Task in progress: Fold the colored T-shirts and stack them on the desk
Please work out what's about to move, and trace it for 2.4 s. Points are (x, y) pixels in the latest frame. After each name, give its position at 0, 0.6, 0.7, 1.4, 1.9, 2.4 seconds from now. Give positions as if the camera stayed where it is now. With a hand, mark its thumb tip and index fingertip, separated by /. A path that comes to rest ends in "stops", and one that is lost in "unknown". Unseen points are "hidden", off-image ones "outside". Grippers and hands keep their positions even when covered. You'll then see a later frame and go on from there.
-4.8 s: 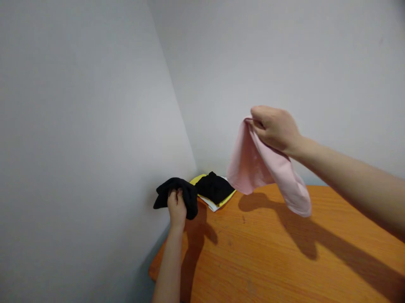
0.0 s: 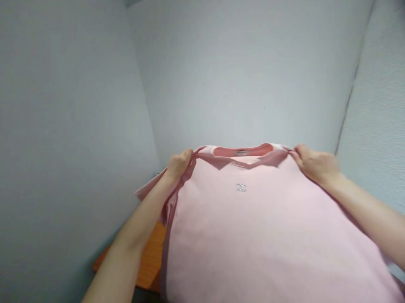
pink T-shirt: (259, 227) (235, 242) (232, 241) (231, 246) stops
left hand: (190, 161)/(189, 158) (201, 207)/(197, 199) (202, 203)/(197, 196) (203, 226)/(199, 212) (207, 248)/(205, 228) outside

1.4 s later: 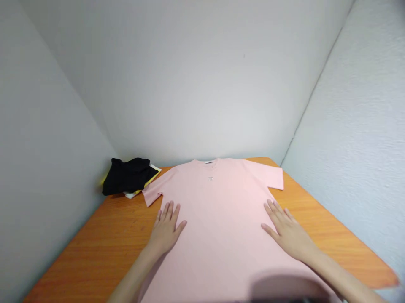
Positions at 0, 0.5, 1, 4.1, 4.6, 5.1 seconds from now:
pink T-shirt: (220, 227) (220, 227) (220, 227) (220, 227) (210, 221) (198, 215)
left hand: (184, 222)/(179, 206) (192, 249)/(187, 225) outside unknown
right hand: (264, 228)/(266, 206) (286, 246)/(286, 221) outside (193, 188)/(196, 178) (192, 188)/(196, 178) (190, 189)/(195, 177)

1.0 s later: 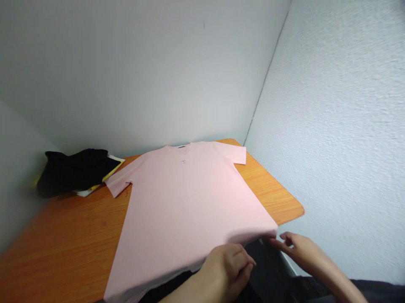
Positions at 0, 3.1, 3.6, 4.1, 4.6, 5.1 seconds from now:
pink T-shirt: (189, 206) (189, 206) (180, 203) (169, 200) (171, 203) (177, 215)
right hand: (273, 237)/(285, 250) (162, 175)/(165, 165) (161, 176)/(164, 165) (157, 176)/(163, 164) (159, 176)/(164, 162) (189, 190)/(188, 178)

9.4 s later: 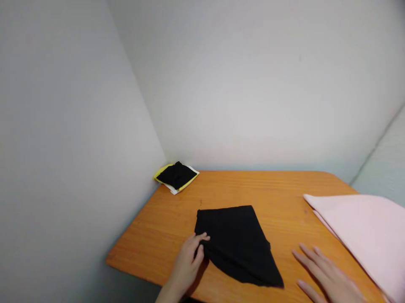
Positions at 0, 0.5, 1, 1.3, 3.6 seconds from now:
black T-shirt with round white logo: (235, 242) (221, 261) (223, 261) (240, 276) (281, 267)
left hand: (201, 246)/(207, 241) outside outside/(223, 281) (221, 292)/(222, 284) (204, 190)/(197, 173)
right hand: (297, 285)/(288, 258) (263, 298)/(252, 285) (237, 297)/(238, 290) (244, 288)/(249, 289) (302, 192)/(321, 162)

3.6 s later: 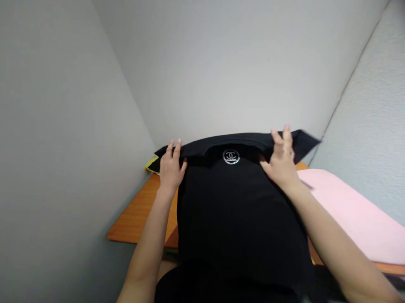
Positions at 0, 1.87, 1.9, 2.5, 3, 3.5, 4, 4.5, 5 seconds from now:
black T-shirt with round white logo: (239, 202) (237, 212) (235, 212) (209, 221) (214, 214) (213, 207) (215, 204) (218, 210) (216, 218)
left hand: (191, 164)/(185, 153) (293, 257)/(285, 246) (288, 254)/(281, 243) (184, 260)/(180, 263) (179, 210)/(179, 221) (190, 177)/(187, 175) (207, 171)/(205, 170) (205, 184)/(209, 178) (192, 248)/(206, 245)
right hand: (260, 162)/(273, 140) (254, 153)/(256, 154) (254, 153)/(256, 154) (183, 170)/(185, 168) (198, 187)/(202, 178) (195, 187)/(201, 177) (190, 202)/(197, 191) (208, 255)/(191, 248) (256, 256)/(233, 244)

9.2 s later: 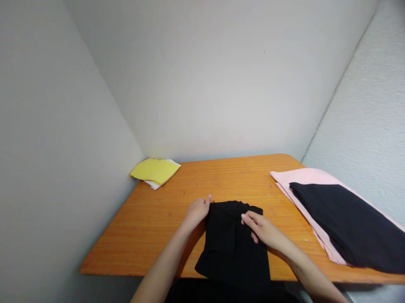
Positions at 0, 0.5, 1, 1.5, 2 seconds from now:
black T-shirt with heart print: (234, 242) (255, 257) outside outside (231, 238)
left hand: (213, 198)/(211, 209) (231, 248)/(221, 247) (149, 251)/(147, 248) (120, 187)/(114, 178) (209, 231)/(205, 212)
right hand: (242, 218)/(242, 227) (245, 238)/(245, 241) (362, 242)/(337, 230) (335, 170)/(318, 149) (251, 231)/(246, 211)

